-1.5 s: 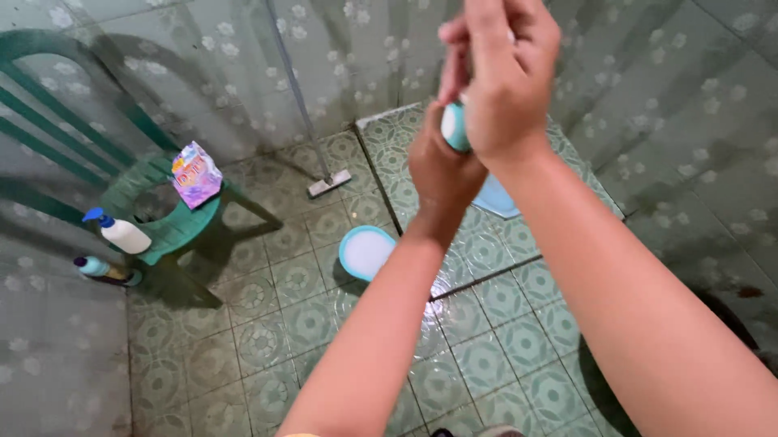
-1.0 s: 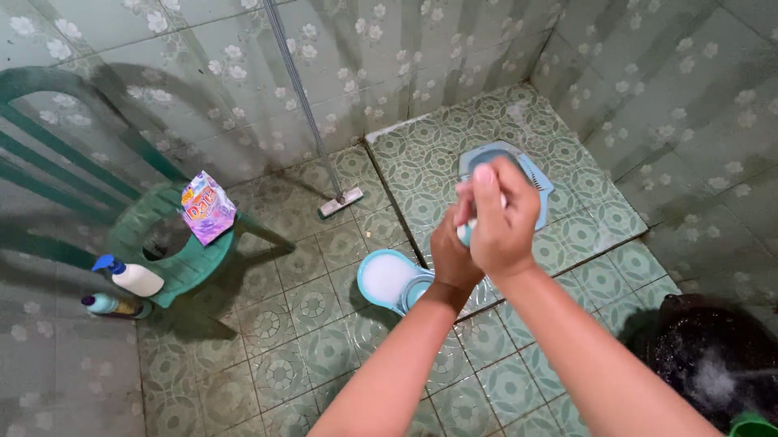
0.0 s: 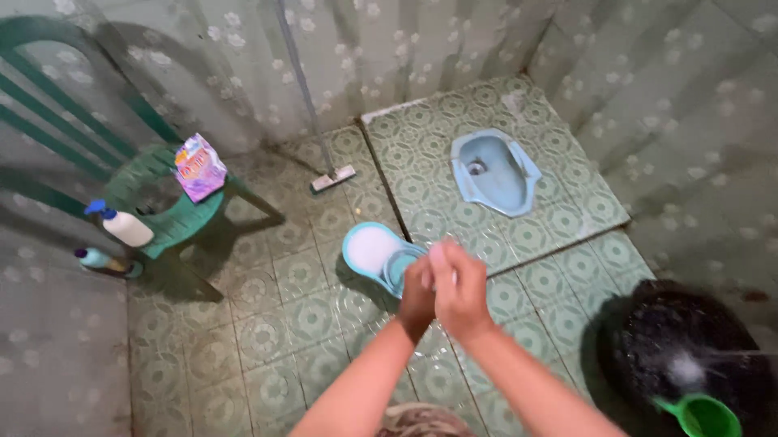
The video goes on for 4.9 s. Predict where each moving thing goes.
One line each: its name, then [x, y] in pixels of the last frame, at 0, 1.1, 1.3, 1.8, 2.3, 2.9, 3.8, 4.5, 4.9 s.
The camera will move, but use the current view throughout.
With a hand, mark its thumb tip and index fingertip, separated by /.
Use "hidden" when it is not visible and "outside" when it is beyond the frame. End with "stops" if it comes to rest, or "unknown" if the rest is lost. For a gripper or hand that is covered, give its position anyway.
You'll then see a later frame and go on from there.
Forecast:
spin mop with teal and white handle: [428, 279] [469, 203] [450, 227] [402, 266] [459, 222] [484, 207] [423, 256] [432, 219] [537, 257]
left hand: [456, 274]/[448, 273] [503, 204]/[480, 187] [480, 227]/[462, 215] [434, 280]/[433, 261] [492, 240]/[481, 202] [537, 189]/[499, 141] [450, 245]/[444, 229] [472, 214]/[466, 187] [582, 232]/[557, 187]
right hand: [436, 250]/[429, 275] [514, 116]/[490, 151] [480, 168]/[466, 188] [417, 241]/[407, 251] [477, 146]/[459, 177] [553, 98]/[509, 125] [435, 216]/[427, 226] [439, 152]/[423, 178] [639, 133]/[573, 184]

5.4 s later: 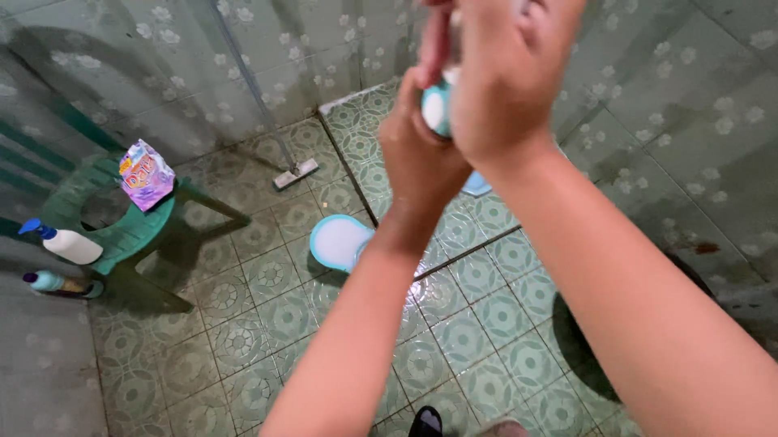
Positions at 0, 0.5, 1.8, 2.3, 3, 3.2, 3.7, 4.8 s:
spin mop with teal and white handle: [436, 112] [402, 165] [421, 172] [429, 158] [384, 198] [370, 224] [347, 195] [288, 180]
left hand: [492, 102]/[444, 71] [437, 165]/[417, 158] [435, 155]/[422, 127] [442, 147]/[413, 117] [405, 205]/[396, 202] [376, 221]/[390, 226] [372, 207]/[374, 201] [303, 171]/[272, 164]
right hand: outside/[450, 19] [413, 101]/[405, 125] [424, 85]/[400, 130] [434, 86]/[426, 122] [375, 162]/[372, 177] [356, 189]/[353, 200] [328, 171]/[334, 176] [257, 186]/[270, 145]

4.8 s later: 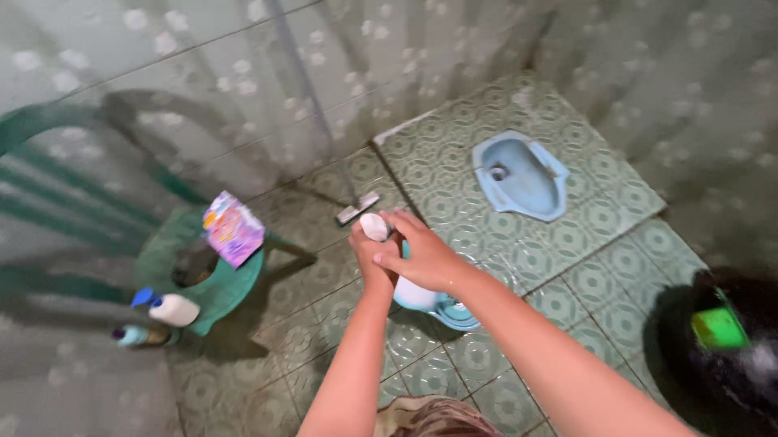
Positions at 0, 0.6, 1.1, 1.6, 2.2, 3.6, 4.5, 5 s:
spin mop with teal and white handle: [401, 248] [344, 248] [343, 284] [351, 278] [361, 277] [345, 273] [345, 273] hidden
left hand: [400, 228]/[365, 222] [308, 233]/[300, 237] [276, 260]/[271, 262] [257, 255]/[260, 259] [257, 242]/[248, 251] [536, 254]/[536, 251] outside outside
right hand: [379, 263]/[384, 213] [294, 261]/[294, 230] [258, 275]/[271, 254] [245, 266]/[260, 257] [263, 257]/[272, 247] [597, 294]/[638, 257] outside outside

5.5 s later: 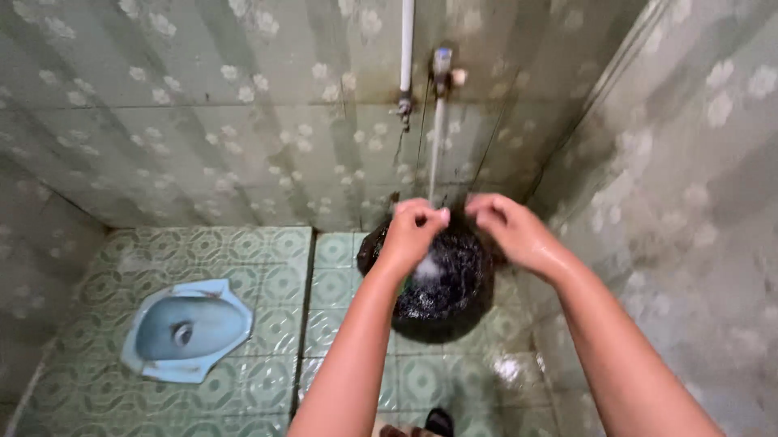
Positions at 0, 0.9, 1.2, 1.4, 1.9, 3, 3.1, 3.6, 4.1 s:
chrome faucet knob with blue cap: [442, 58] [436, 25] [441, 35] [445, 48] [450, 59] [450, 41] [450, 41] [450, 41] hidden
left hand: [446, 218]/[437, 207] [436, 59]/[436, 67] [437, 43]/[438, 57] [433, 36]/[442, 53] [440, 37]/[449, 54] [462, 85]/[464, 90] [475, 100]/[475, 103] [474, 173]/[467, 167] [329, 238]/[317, 233]
right hand: [484, 218]/[474, 204] [444, 58]/[445, 32] [438, 50]/[442, 50] [447, 51]/[460, 55] [450, 64]/[461, 60] [468, 106]/[469, 101] [482, 120]/[484, 113] [482, 181]/[478, 179] [340, 236]/[343, 237]

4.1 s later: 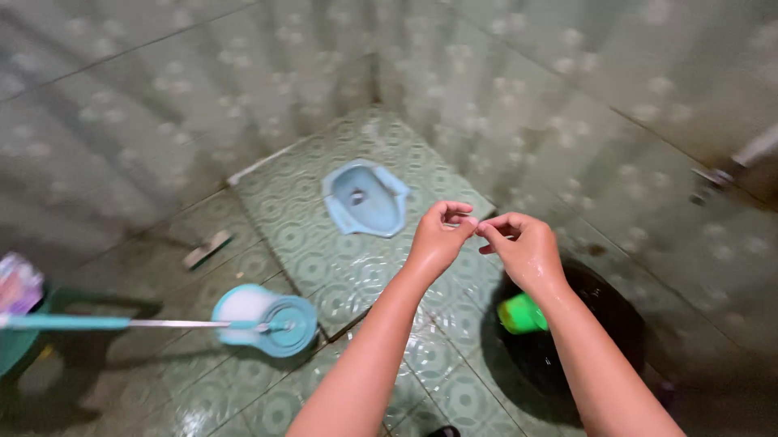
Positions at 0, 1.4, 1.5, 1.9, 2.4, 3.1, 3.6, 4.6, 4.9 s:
long-handled floor brush with striped pole: [134, 228] [134, 228] [134, 228] [134, 228] [134, 228] [134, 228] [41, 104] [80, 97] [156, 113]
left hand: [472, 222]/[467, 210] [137, 170]/[140, 168] [130, 167]/[134, 165] [103, 155]/[109, 153] [88, 155]/[96, 152] [38, 145]/[65, 146] [79, 118]/[77, 119] [75, 86]/[79, 94] [85, 92]/[88, 92]
right hand: [482, 227]/[483, 231] [153, 154]/[154, 150] [141, 154]/[143, 151] [97, 148]/[102, 144] [61, 158]/[68, 147] [69, 160]/[80, 155] [78, 127]/[89, 123] outside/[10, 29] outside

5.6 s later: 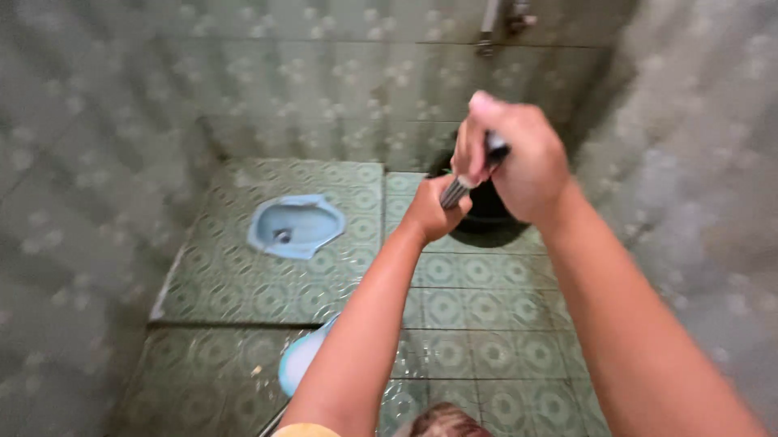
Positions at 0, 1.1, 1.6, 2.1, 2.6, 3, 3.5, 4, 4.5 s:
long-handled floor brush with striped pole: [450, 197] [561, 209] [599, 234] [685, 242] [690, 213] [639, 188] [649, 137] [665, 123] [648, 132]
left hand: [465, 199]/[459, 196] [596, 246]/[602, 245] [619, 287]/[618, 283] [698, 280]/[686, 277] [715, 252]/[700, 254] [661, 243]/[648, 238] [682, 189]/[667, 190] [707, 168]/[697, 166] [675, 180]/[667, 178]
right hand: [492, 96]/[482, 165] [611, 180]/[597, 216] [642, 220]/[626, 249] [750, 210]/[747, 248] [745, 209]/[734, 239] [673, 211]/[659, 233] [698, 142]/[683, 167] [723, 113]/[708, 140] [686, 139]/[673, 162]

